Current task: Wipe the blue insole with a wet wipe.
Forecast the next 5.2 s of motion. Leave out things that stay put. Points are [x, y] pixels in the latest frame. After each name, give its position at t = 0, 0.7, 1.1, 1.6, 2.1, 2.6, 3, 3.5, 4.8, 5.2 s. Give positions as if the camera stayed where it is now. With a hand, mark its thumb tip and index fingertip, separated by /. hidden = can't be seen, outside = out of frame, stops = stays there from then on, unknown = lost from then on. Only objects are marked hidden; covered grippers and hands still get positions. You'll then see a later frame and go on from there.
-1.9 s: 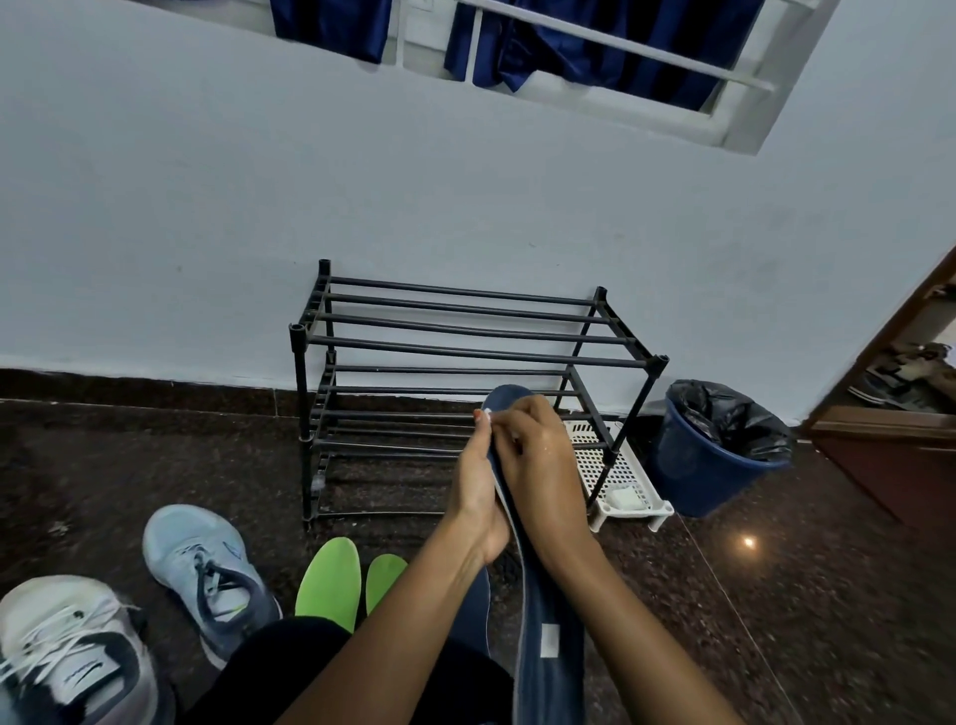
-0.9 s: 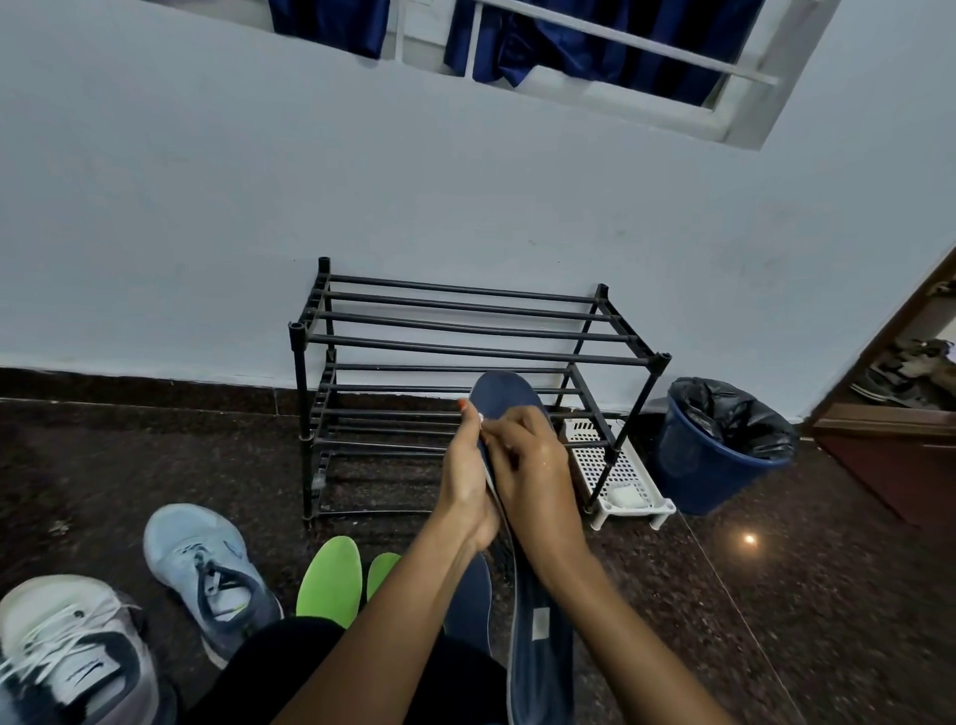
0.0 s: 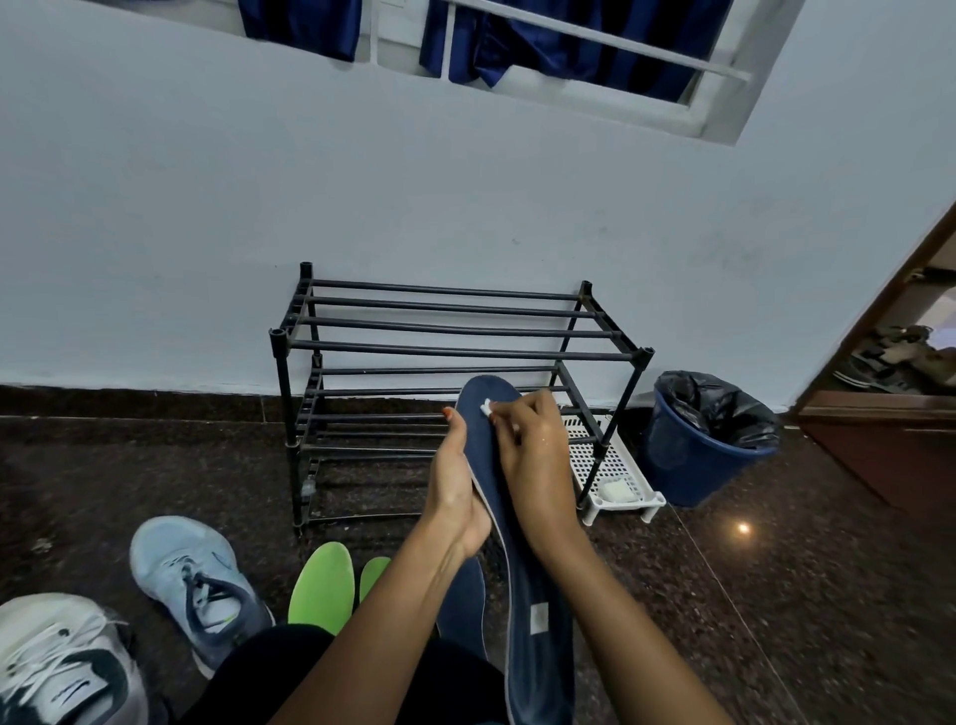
white wet wipe: [487, 407] [510, 392] [498, 415] [481, 429] [458, 434] [460, 411] [464, 429] [462, 444] [464, 434] [460, 430]
left hand: [453, 401]/[512, 410] [458, 403]/[520, 418] [452, 400]/[515, 418] [445, 401]/[508, 412] [444, 396]/[499, 414] [448, 402]/[488, 416] [451, 399]/[502, 415] [444, 397]/[509, 418] unknown
right hand: [495, 408]/[489, 408] [520, 391]/[514, 399] [506, 418]/[500, 422] [488, 429]/[483, 435] [479, 440]/[460, 435] [475, 414]/[465, 406] [488, 434]/[471, 427] [484, 452]/[467, 443] [479, 442]/[465, 431] [471, 433]/[458, 425]

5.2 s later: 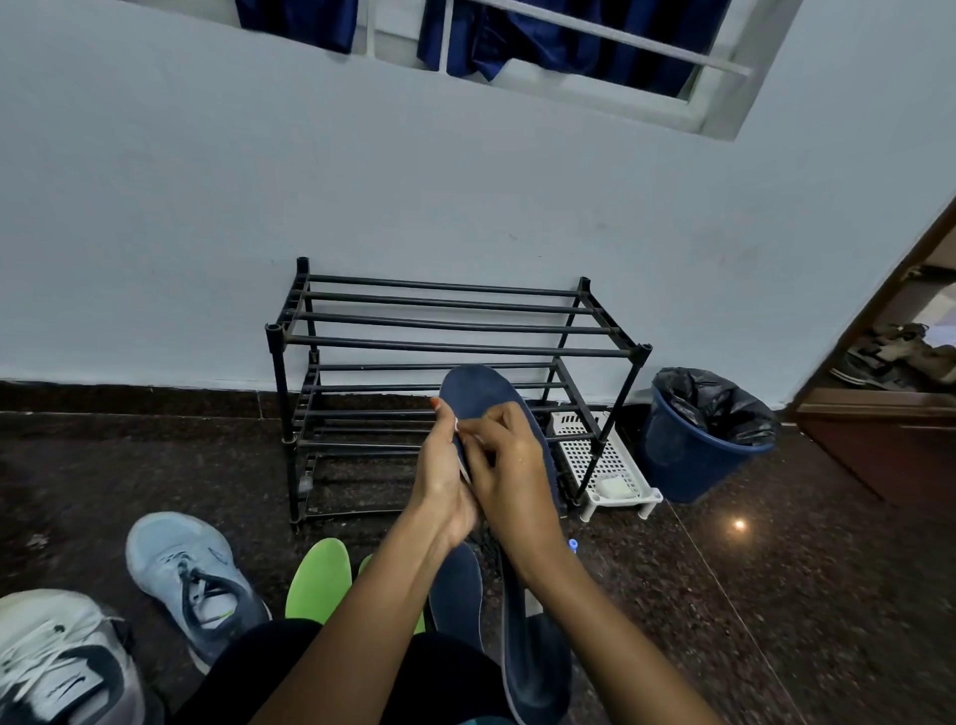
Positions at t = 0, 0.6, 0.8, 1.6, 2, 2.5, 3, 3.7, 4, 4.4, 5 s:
dark blue insole: [511, 517] [507, 517] [504, 514] [496, 506] [500, 503] [501, 500] [494, 488] [491, 492] [490, 495] [475, 500] [472, 504]
white wet wipe: [457, 426] [496, 397] [460, 441] [475, 442] [494, 411] [500, 427] [499, 412] [501, 426] [474, 432] [461, 455] [471, 463]
left hand: [491, 385]/[501, 394] [445, 396]/[505, 409] [435, 392]/[492, 409] [431, 391]/[483, 404] [434, 391]/[485, 406] [444, 385]/[491, 405] [441, 383]/[516, 402] [429, 383]/[517, 400] [441, 384]/[507, 410] [421, 392]/[498, 416] [427, 391]/[506, 413]
right hand: [468, 429]/[455, 420] [507, 400]/[499, 396] [475, 445]/[465, 439] [485, 448]/[479, 440] [502, 416]/[495, 409] [508, 433]/[502, 423] [501, 422]/[495, 400] [496, 430]/[491, 423] [476, 434]/[466, 426] [465, 456]/[449, 451] [472, 463]/[454, 456]

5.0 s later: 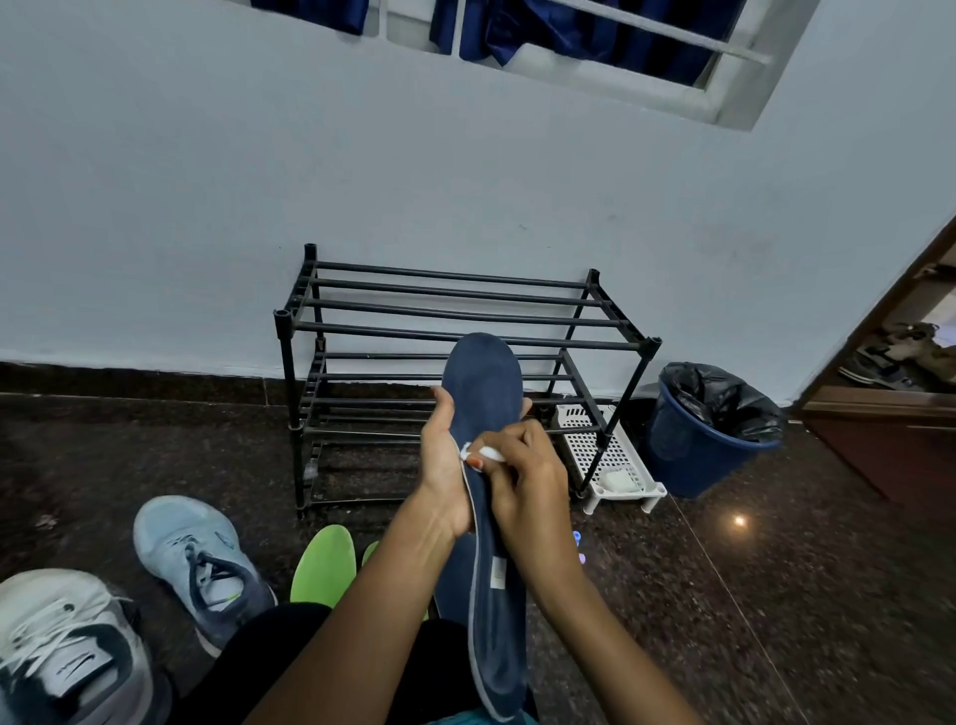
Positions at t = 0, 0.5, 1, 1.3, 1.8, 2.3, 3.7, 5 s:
white wet wipe: [481, 453] [486, 455] [479, 455] [502, 415] [511, 417] [500, 429] [514, 368] [495, 396]
right hand: [482, 452]/[464, 445] [481, 458]/[467, 451] [482, 457]/[465, 450] [499, 417]/[483, 410] [507, 422]/[491, 416] [500, 430]/[486, 424] [515, 370]/[503, 361] [489, 397]/[479, 389]

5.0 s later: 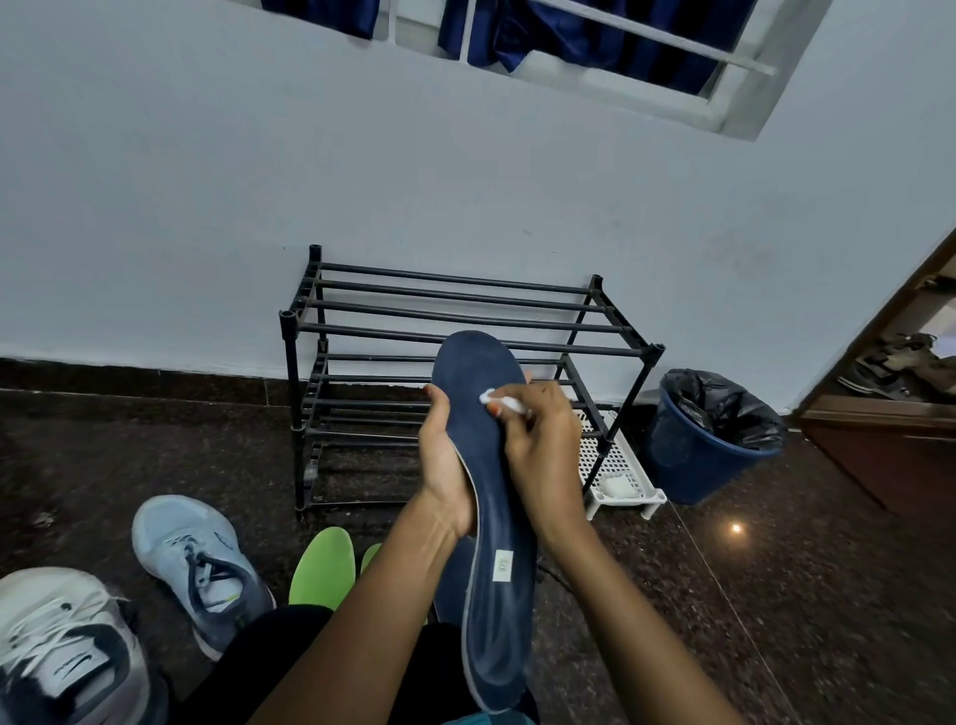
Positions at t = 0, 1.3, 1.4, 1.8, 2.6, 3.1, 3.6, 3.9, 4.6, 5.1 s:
dark blue insole: [494, 490] [487, 495] [480, 491] [491, 488] [487, 485] [492, 485] [485, 481] [502, 448] [494, 436] [498, 437]
white wet wipe: [502, 401] [477, 433] [471, 446] [501, 408] [505, 414] [514, 404] [511, 461] [521, 418] [500, 409] [506, 403]
left hand: [440, 380]/[523, 397] [447, 369]/[512, 394] [427, 376]/[500, 386] [430, 378]/[526, 393] [424, 374]/[526, 395] [440, 376]/[530, 407] [415, 369]/[500, 380] [491, 382]/[551, 410] [460, 378]/[546, 404] [463, 383]/[548, 407]
right hand: [495, 402]/[486, 393] [481, 436]/[457, 430] [474, 449]/[453, 440] [494, 412]/[481, 402] [497, 418]/[486, 411] [505, 408]/[495, 397] [495, 464]/[489, 449] [514, 423]/[506, 403] [507, 418]/[496, 405] [518, 414]/[501, 396]

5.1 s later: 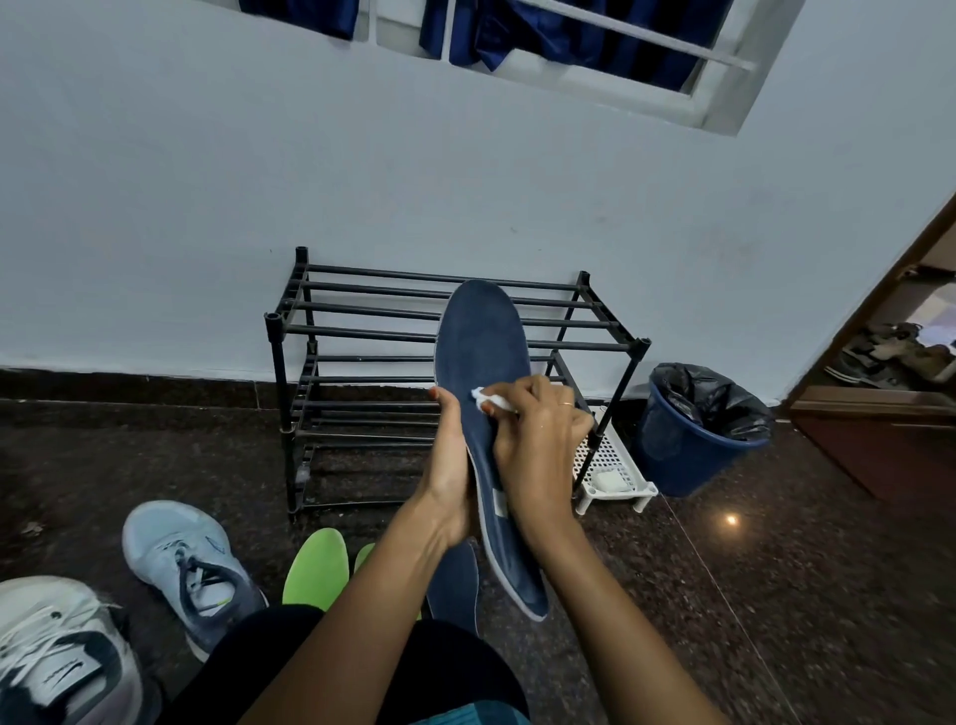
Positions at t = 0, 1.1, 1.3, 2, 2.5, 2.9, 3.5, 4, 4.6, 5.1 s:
white wet wipe: [490, 399] [485, 403] [477, 411] [487, 422] [488, 431] [511, 403] [524, 396] [504, 402] [501, 417] [485, 438]
left hand: [447, 381]/[532, 402] [450, 382]/[524, 401] [447, 382]/[524, 403] [428, 375]/[516, 401] [436, 376]/[519, 402] [443, 377]/[521, 403] [448, 380]/[520, 405] [445, 382]/[517, 401] stops
right hand: [502, 410]/[485, 393] [498, 411]/[475, 394] [491, 419]/[466, 401] [490, 426]/[474, 407] [502, 437]/[484, 421] [517, 409]/[502, 390] [532, 399]/[516, 381] [518, 409]/[499, 394] [508, 423]/[489, 406] [484, 448]/[476, 429]

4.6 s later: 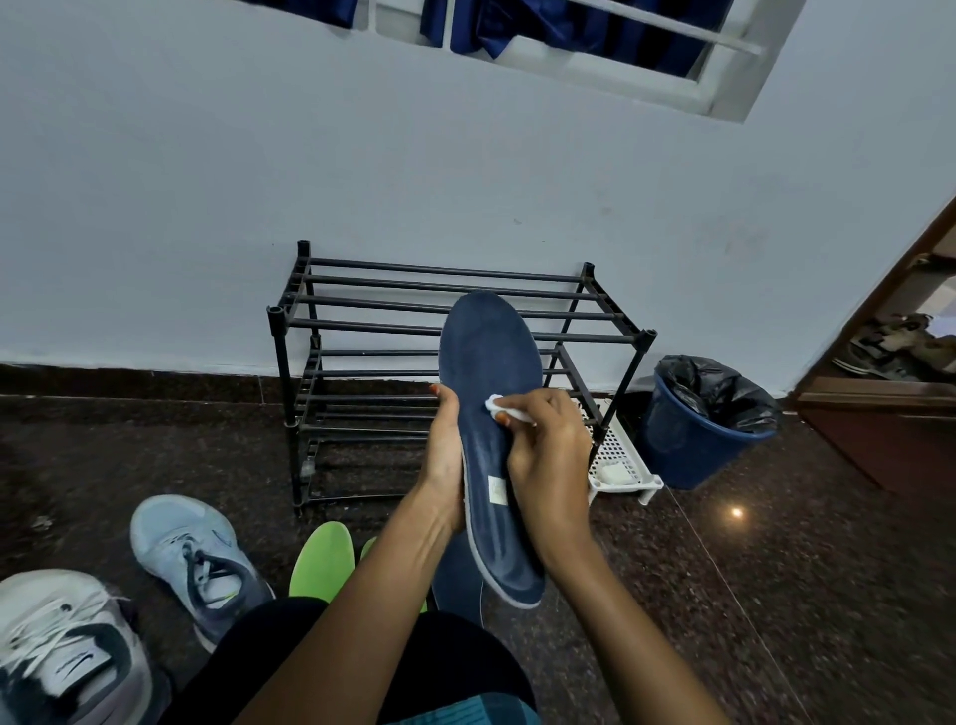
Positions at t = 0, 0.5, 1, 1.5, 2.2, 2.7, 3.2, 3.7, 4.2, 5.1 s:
dark blue insole: [487, 433] [483, 429] [489, 426] [474, 429] [471, 431] stops
white wet wipe: [505, 410] [489, 431] [494, 423] [456, 448] [465, 478] [464, 464] [469, 454] [473, 435] [466, 417] [445, 455]
left hand: [448, 376]/[528, 395] [441, 376]/[517, 394] [461, 366]/[542, 392] [438, 367]/[513, 391] [430, 364]/[507, 379] [420, 365]/[506, 380] [429, 371]/[507, 389] [416, 374]/[501, 384] [426, 377]/[513, 391] [419, 372]/[493, 384]
right hand: [513, 416]/[492, 399] [488, 440]/[479, 421] [494, 433]/[490, 408] [470, 454]/[447, 442] [489, 475]/[450, 463] [485, 460]/[455, 456] [493, 466]/[457, 451] [488, 441]/[468, 425] [493, 423]/[473, 408] [468, 461]/[436, 451]

